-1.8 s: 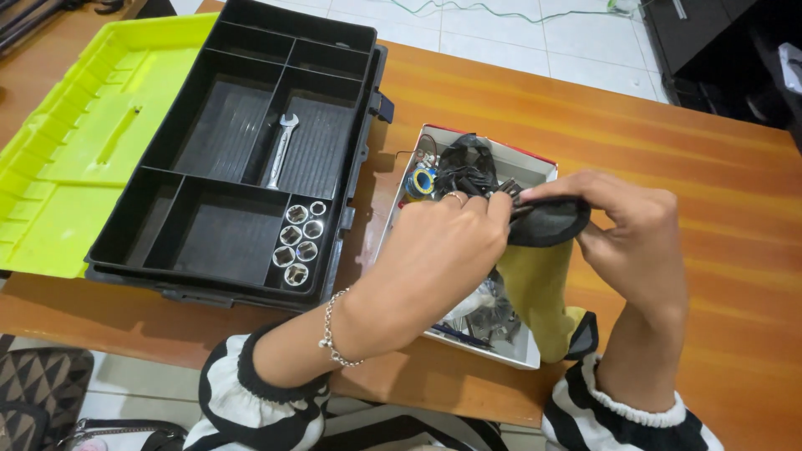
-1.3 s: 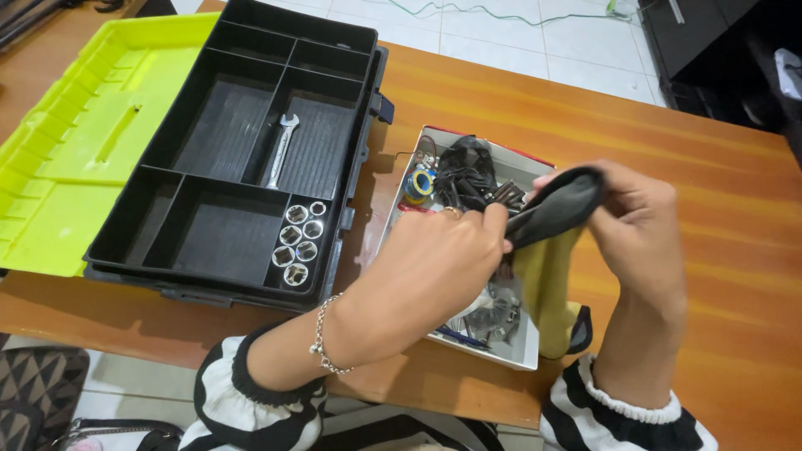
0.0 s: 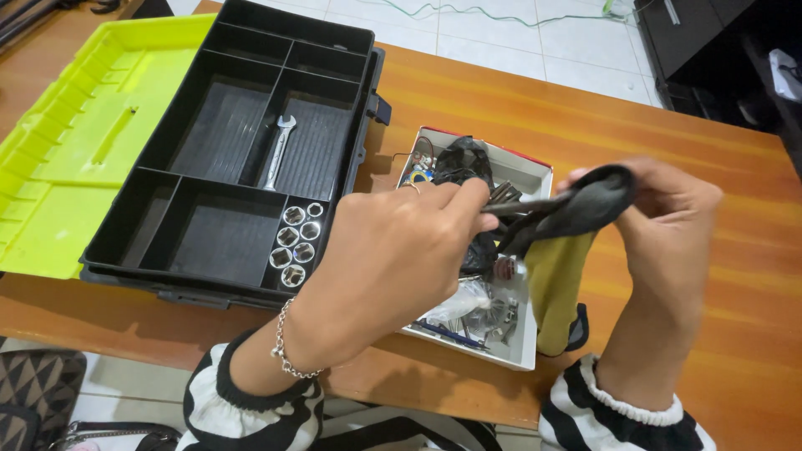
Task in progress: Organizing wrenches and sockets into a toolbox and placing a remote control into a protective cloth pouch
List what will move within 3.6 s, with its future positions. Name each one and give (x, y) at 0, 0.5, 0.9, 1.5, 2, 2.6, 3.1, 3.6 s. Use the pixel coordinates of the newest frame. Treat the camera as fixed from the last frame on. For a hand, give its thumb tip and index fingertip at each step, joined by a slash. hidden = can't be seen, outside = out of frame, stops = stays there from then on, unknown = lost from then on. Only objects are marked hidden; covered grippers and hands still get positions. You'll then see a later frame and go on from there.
dark grey open-end wrench: (520, 208) (578, 169) (561, 161) (539, 149) (475, 202) (498, 263) (510, 269) (302, 109)
yellow and grey cloth: (559, 261) (558, 258) (547, 258) (519, 255) (534, 273) (547, 291) (551, 293) (552, 263)
left hand: (488, 206)/(451, 229) (548, 209)/(525, 197) (546, 214)/(519, 205) (510, 222)/(480, 217) (486, 222)/(436, 195) (478, 278)/(438, 276) (481, 282)/(443, 279) (267, 138)/(282, 166)
right hand: (574, 182)/(577, 181) (594, 173)/(582, 164) (569, 174)/(554, 161) (537, 186)/(521, 186) (512, 214)/(510, 197) (546, 273)/(541, 264) (569, 267)/(603, 279) (562, 194)/(578, 226)

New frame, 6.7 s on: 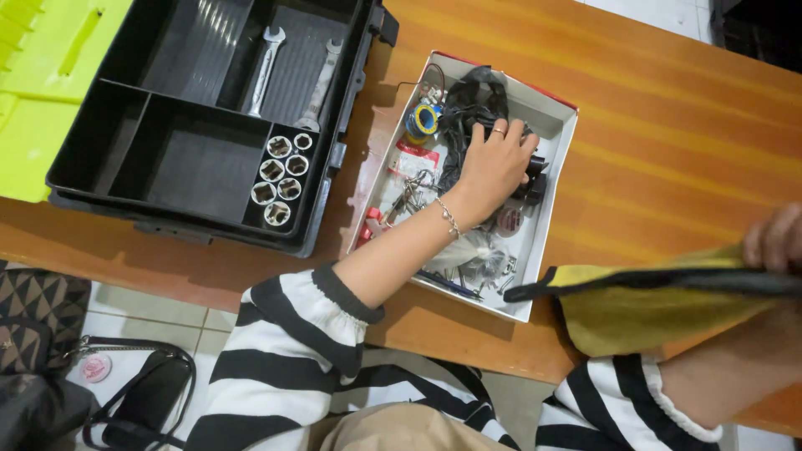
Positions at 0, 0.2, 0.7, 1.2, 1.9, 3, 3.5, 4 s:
yellow and grey cloth: (658, 301) (658, 274) (621, 236) (547, 182) (533, 217) (532, 211) (537, 197) (527, 208)
long black socket: (535, 169) (543, 170) (581, 173) (544, 187) (523, 192) (514, 174) (517, 173) (505, 179)
left hand: (521, 178)/(524, 144) (528, 154)/(537, 148) (589, 184)/(558, 168) (519, 242)/(528, 223) (508, 218)/(520, 203) (505, 188)/(492, 168) (503, 186)/(510, 168) (497, 189)/(473, 178)
right hand: outside (795, 190)/(771, 201) (708, 168)/(736, 152) (563, 161)/(556, 150) (553, 180)/(523, 150) (537, 173)/(551, 176) (535, 168)/(528, 156) (539, 174)/(547, 179)

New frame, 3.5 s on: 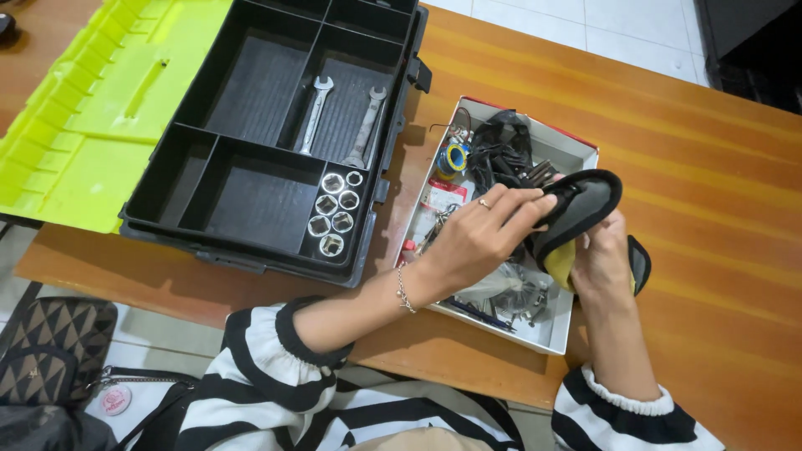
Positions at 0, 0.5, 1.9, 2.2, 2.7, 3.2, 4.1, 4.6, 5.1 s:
yellow and grey cloth: (570, 225) (561, 236) (569, 229) (567, 239) (562, 233) (555, 255) (629, 258) (618, 257) (560, 236)
long black socket: (554, 203) (541, 209) (553, 199) (549, 206) (549, 195) (537, 209) (527, 227) (525, 206) (525, 210)
left hand: (546, 214)/(552, 198) (538, 217)/(512, 207) (549, 220)/(558, 205) (551, 216)/(549, 186) (545, 211)/(541, 177) (545, 220)/(524, 206) (524, 197)/(518, 236) (524, 198)/(532, 174) (473, 253)/(471, 248)
right hand: (568, 198)/(559, 188) (572, 204)/(580, 209) (563, 195)/(558, 191) (562, 204)/(581, 205) (570, 211)/(572, 192) (539, 218)/(547, 210) (533, 248)/(548, 212) (535, 215)/(536, 197) (570, 196)/(581, 182)

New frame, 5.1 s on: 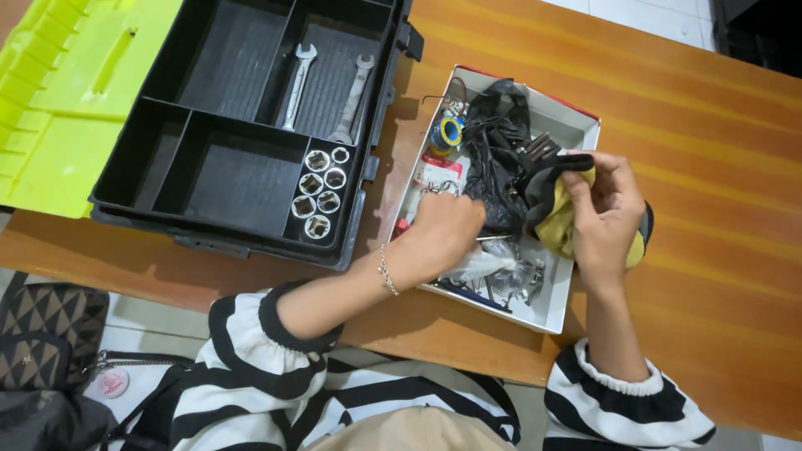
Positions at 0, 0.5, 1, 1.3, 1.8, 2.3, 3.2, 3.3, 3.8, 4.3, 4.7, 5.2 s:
yellow and grey cloth: (558, 213) (568, 197) (559, 191) (565, 200) (583, 191) (626, 218) (583, 213) (584, 217) (588, 216) (577, 223) (565, 228) (576, 232)
long black socket: (521, 186) (522, 191) (547, 162) (540, 184) (538, 183) (546, 194) (561, 213) (562, 214) (559, 172) (547, 170) (552, 174) (576, 185)
left hand: (468, 231)/(466, 226) (538, 199)/(537, 177) (546, 188)/(546, 176) (545, 202)/(518, 183) (545, 207)/(532, 188) (562, 259)/(559, 250) (567, 228)/(554, 211) (564, 232)/(563, 208) (527, 171)/(528, 154) (526, 171)/(522, 145) (528, 175)/(524, 152) (552, 206)/(541, 183)
right hand: (570, 170)/(581, 155) (611, 156)/(604, 156) (564, 180)/(575, 152) (540, 197)/(599, 187) (559, 188)/(564, 181) (542, 238)/(546, 237) (540, 216)/(574, 196) (544, 201)/(561, 211) (626, 188)/(663, 164) (593, 178)/(598, 175) (564, 194)/(591, 185) (593, 186)/(617, 180)

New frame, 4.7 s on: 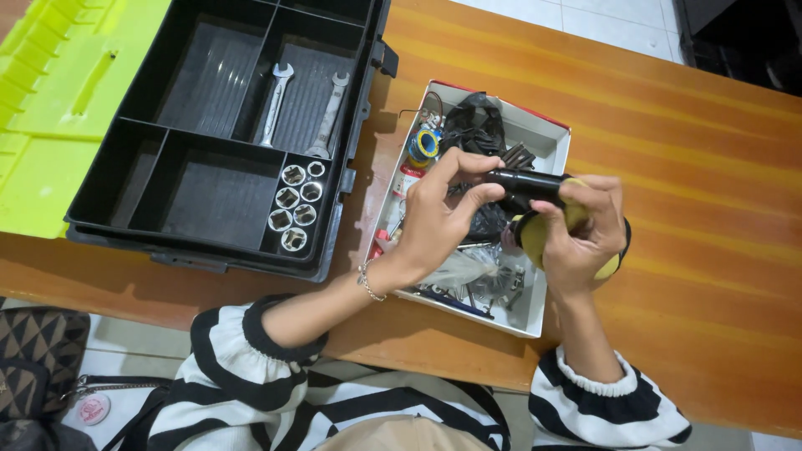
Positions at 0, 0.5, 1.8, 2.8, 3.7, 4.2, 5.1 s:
yellow and grey cloth: (539, 234) (550, 238) (482, 231) (490, 231) (511, 258) (584, 276) (522, 308)
long black socket: (524, 183) (546, 193) hidden (257, 218) stops
black remote control: hidden hidden hidden outside outside (506, 222) (546, 226)
left hand: (499, 185)/(494, 162) (523, 214)/(512, 192) (260, 223)/(245, 177) outside outside (465, 311)/(502, 319) (543, 200)/(543, 154)
right hand: (536, 202)/(561, 193) (563, 193)/(585, 187) (448, 217)/(434, 187) (450, 203)/(426, 197) (477, 194)/(456, 183) (515, 236)/(469, 205) (638, 288)/(544, 227)

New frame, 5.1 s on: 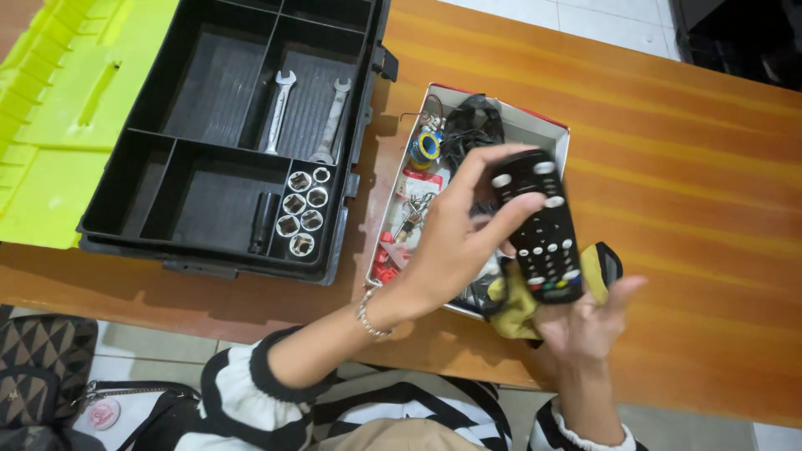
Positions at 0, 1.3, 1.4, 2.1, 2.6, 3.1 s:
yellow and grey cloth: (520, 304) (533, 273) (532, 273) (490, 263) (499, 273) (588, 307)
black remote control: (539, 227) (590, 278) (589, 277) (611, 274) (604, 266) (534, 253)
left hand: (535, 202)/(534, 159) (519, 303)/(508, 276) (513, 296)/(505, 280) (452, 257)/(424, 277) (467, 269)/(452, 259) (517, 301)/(506, 247)
right hand: (629, 283)/(539, 226) (618, 277)/(597, 241) (616, 276)/(595, 239) (636, 268)/(619, 237) (626, 265)/(590, 236) (548, 271)/(517, 236)

